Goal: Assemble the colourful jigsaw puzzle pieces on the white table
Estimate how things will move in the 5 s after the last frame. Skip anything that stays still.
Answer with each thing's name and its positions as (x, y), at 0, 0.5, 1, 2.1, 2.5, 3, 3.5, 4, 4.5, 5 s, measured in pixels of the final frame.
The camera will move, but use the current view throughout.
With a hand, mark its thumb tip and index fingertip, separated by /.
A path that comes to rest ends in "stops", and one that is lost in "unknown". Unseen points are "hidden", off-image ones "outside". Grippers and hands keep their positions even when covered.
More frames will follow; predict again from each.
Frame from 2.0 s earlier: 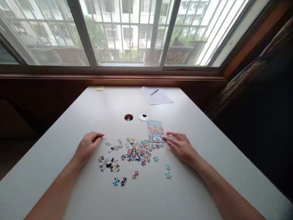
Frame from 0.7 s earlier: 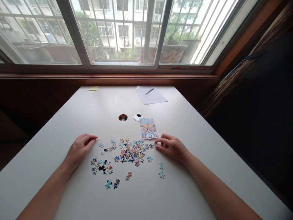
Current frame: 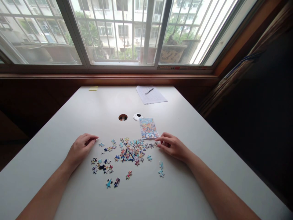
left hand: (97, 140)/(98, 139) (105, 149)/(111, 145) (114, 168)/(126, 162) (113, 164)/(123, 161) (113, 163)/(122, 160) (113, 163)/(121, 161) (113, 162)/(121, 160) (113, 162)/(121, 161) (112, 162)/(120, 161) (97, 141)/(101, 140)
right hand: (159, 145)/(156, 143) (158, 145)/(154, 142) (156, 146)/(152, 145) (155, 147)/(154, 145) stops

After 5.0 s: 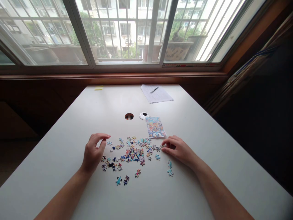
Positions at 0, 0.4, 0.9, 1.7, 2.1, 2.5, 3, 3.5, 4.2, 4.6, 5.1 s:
left hand: (105, 139)/(109, 138) (101, 138)/(103, 138) (99, 140)/(99, 140) (100, 140)/(98, 140) (100, 140)/(97, 141) (100, 140)/(99, 141) (100, 141)/(97, 142) (99, 142)/(98, 142) (99, 145)/(100, 144) (99, 145)/(100, 147) (100, 142)/(102, 144)
right hand: (162, 148)/(163, 147) (161, 153)/(163, 151) (162, 151)/(164, 153) (163, 154)/(162, 153) (164, 155)/(162, 151) (168, 164)/(170, 156) (169, 167)/(171, 158) (164, 158)/(171, 158) (138, 187)/(133, 180) (135, 193)/(129, 182) (135, 189)/(131, 182)

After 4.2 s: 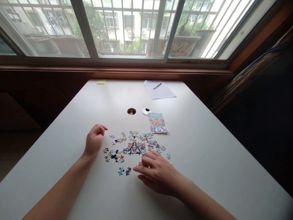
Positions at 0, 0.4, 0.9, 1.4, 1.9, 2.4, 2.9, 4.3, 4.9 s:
dark blue and pink puzzle piece: (128, 171) (129, 170) (130, 169) (132, 170) (132, 172) (132, 172) (132, 170) (132, 168) (132, 166)
right hand: (140, 178)/(135, 171) (137, 183)/(131, 173) (138, 179)/(133, 172) (135, 180)/(133, 174) (129, 178)/(133, 168) (129, 179)/(134, 170) (132, 175)/(132, 168) (132, 171)/(132, 167) (133, 172)/(138, 166)

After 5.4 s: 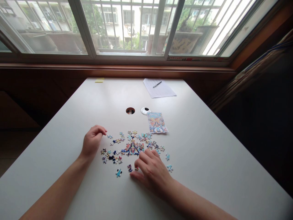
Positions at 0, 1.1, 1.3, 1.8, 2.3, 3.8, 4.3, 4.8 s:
left hand: (102, 133)/(105, 136) (104, 134)/(105, 135) (105, 135)/(105, 135) (104, 135)/(104, 135) (104, 136)/(105, 135) (121, 151)/(123, 151) stops
right hand: (131, 172)/(138, 168) (132, 170)/(140, 168) (132, 169)/(140, 168) (135, 166)/(141, 167) (143, 165)/(146, 172) (143, 165)/(148, 173) (143, 164)/(149, 173) (144, 162)/(151, 172)

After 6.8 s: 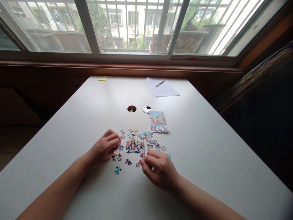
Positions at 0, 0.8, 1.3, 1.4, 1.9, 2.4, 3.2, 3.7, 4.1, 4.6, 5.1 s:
left hand: (116, 144)/(116, 151) (116, 142)/(114, 151) (116, 142)/(114, 151) (116, 142)/(114, 151) (116, 142)/(113, 151) (116, 142)/(114, 151) (116, 143)/(115, 150) (116, 141)/(116, 148) (115, 139)/(119, 145) stops
right hand: (143, 161)/(150, 171) (143, 161)/(150, 170) (143, 162)/(151, 171) (143, 161)/(150, 171) (143, 161)/(150, 171) (143, 161)/(150, 171) (143, 161)/(149, 171) (145, 156)/(150, 166) (164, 130)/(165, 128) (157, 126)/(165, 117) (159, 128)/(166, 113)

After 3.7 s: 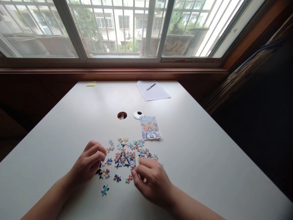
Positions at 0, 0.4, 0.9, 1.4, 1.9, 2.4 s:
puzzle reference picture card: (150, 128) (150, 128) (150, 128) (151, 127) (151, 122) (147, 122)
left hand: (102, 156)/(102, 163) (101, 154)/(106, 160) stops
right hand: (135, 172)/(140, 182) (155, 138)/(155, 136) (149, 133)/(157, 122) (151, 134)/(157, 118) (157, 122)/(153, 124) (154, 124)/(150, 124)

